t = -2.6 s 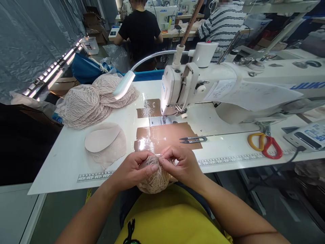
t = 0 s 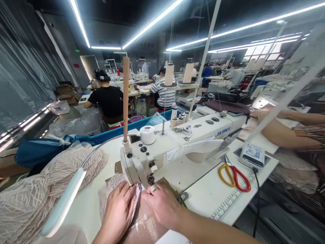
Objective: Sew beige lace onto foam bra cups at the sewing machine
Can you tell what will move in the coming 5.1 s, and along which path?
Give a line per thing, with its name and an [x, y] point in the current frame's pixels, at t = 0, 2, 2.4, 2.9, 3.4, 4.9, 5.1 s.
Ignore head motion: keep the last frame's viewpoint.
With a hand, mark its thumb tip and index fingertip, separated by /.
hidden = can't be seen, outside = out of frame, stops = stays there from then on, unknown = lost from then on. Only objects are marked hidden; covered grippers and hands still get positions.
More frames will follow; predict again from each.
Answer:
foam bra cup with beige lace: [121, 198] [130, 216] outside outside outside [134, 237] [130, 232]
right hand: [153, 204]/[148, 202] [139, 234]/[149, 227] outside/[148, 240] outside/[151, 239] outside [152, 201]/[146, 202] [151, 202]/[146, 203]

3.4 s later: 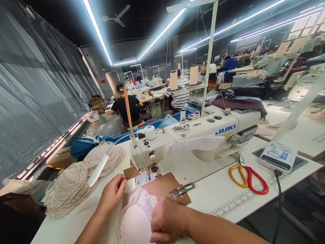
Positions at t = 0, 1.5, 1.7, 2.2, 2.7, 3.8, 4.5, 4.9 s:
foam bra cup with beige lace: [137, 220] [143, 213] [140, 209] [137, 203] [136, 203] [137, 202] [135, 192] [134, 185]
left hand: [129, 182]/[128, 184] [145, 193]/[150, 182] [142, 193]/[149, 181] [147, 199]/[147, 203] [144, 201]/[146, 203] [143, 201]/[152, 192] [141, 191]/[150, 182] [143, 190]/[150, 184]
right hand: [151, 240]/[156, 232] [159, 190]/[155, 190] [158, 190]/[154, 191] [160, 188]/[155, 189] [162, 209]/[157, 209] [164, 203]/[158, 204] [161, 194]/[158, 197] [158, 189]/[154, 189]

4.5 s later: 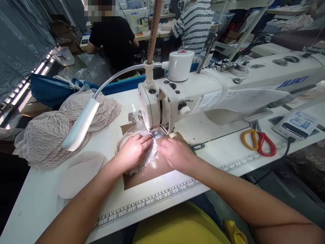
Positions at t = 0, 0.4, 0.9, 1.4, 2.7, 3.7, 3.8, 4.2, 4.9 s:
foam bra cup with beige lace: [137, 148] [136, 142] [132, 136] [132, 143] [141, 159] [139, 156] [139, 156] [138, 157] [139, 153]
left hand: [144, 148]/[154, 140] [146, 148]/[155, 142] [145, 142]/[154, 137] [143, 142]/[145, 136] [148, 146]/[150, 139] [139, 149]/[140, 143] [139, 150]/[140, 144] [138, 149]/[139, 143] [138, 146]/[138, 139]
right hand: [168, 151]/[163, 154] [163, 147]/[158, 146] [164, 145]/[155, 141] [163, 143]/[156, 142] [159, 152]/[156, 152] [157, 162]/[157, 161] [159, 155]/[158, 156] [164, 149]/[158, 150] [164, 146]/[158, 145]

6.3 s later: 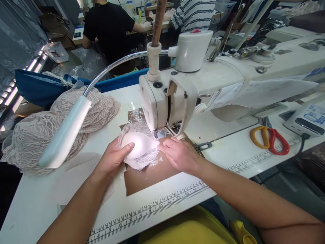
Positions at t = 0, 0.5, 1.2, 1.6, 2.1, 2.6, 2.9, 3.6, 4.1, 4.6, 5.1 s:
foam bra cup with beige lace: [139, 146] [138, 144] [138, 139] [139, 142] [137, 140] [137, 140] [135, 140] [135, 140] [135, 142] [135, 141] [132, 141]
left hand: [136, 142]/[134, 132] [136, 145]/[135, 138] [136, 154]/[139, 149] [149, 167]/[153, 167] [151, 153]/[158, 150] [154, 155]/[160, 146] [156, 152]/[159, 142] [157, 151]/[159, 143] [157, 164]/[160, 157] [156, 162]/[160, 154] [156, 161]/[159, 154]
right hand: [167, 149]/[160, 150] [167, 146]/[159, 143] [164, 149]/[157, 147] [166, 147]/[159, 146] [164, 157]/[158, 157] [165, 148]/[159, 145] [166, 147]/[159, 141] [167, 147]/[159, 145] [169, 146]/[160, 142] [166, 150]/[158, 149] [167, 146]/[158, 141]

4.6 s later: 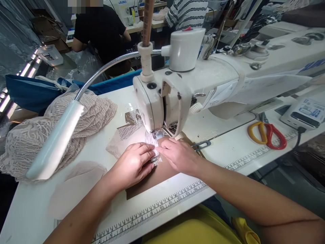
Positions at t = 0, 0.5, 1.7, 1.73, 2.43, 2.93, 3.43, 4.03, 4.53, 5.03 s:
foam bra cup with beige lace: [133, 144] [130, 144] [123, 137] [123, 137] [112, 133] stops
foam bra cup with beige lace: [76, 186] [76, 186] [76, 186] [76, 186] [65, 212] [135, 236] [154, 181] [155, 174] [155, 168] [151, 166]
left hand: [155, 163]/[159, 155] [155, 163]/[158, 155] [149, 150]/[152, 139] [148, 149]/[151, 138] [96, 153]/[97, 144] [126, 203]/[127, 179] [143, 149]/[145, 145] [156, 160]/[155, 143] [156, 154]/[155, 138] [151, 153]/[155, 138]
right hand: [165, 151]/[157, 150] [166, 147]/[157, 142] [164, 147]/[155, 144] [164, 147]/[155, 144] [164, 148]/[156, 145] [165, 151]/[159, 150] [163, 158]/[166, 162] [163, 149]/[161, 149] [165, 142]/[162, 143] [165, 144]/[160, 143]

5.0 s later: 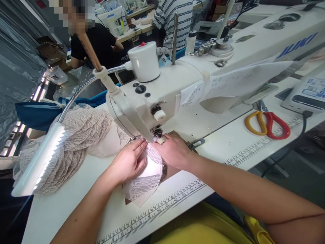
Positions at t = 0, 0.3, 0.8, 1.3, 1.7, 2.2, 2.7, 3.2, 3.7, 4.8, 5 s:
foam bra cup with beige lace: [144, 171] [139, 167] [137, 167] [135, 163] [135, 163] [135, 161] [134, 155] stops
left hand: [144, 157]/[148, 143] [138, 156]/[145, 145] [145, 161]/[148, 153] [143, 160]/[149, 151] [144, 160]/[152, 150] [145, 159]/[151, 147] [144, 155]/[150, 146] [145, 161]/[149, 148] [146, 161]/[151, 150] [140, 158]/[143, 159] [140, 157]/[142, 160]

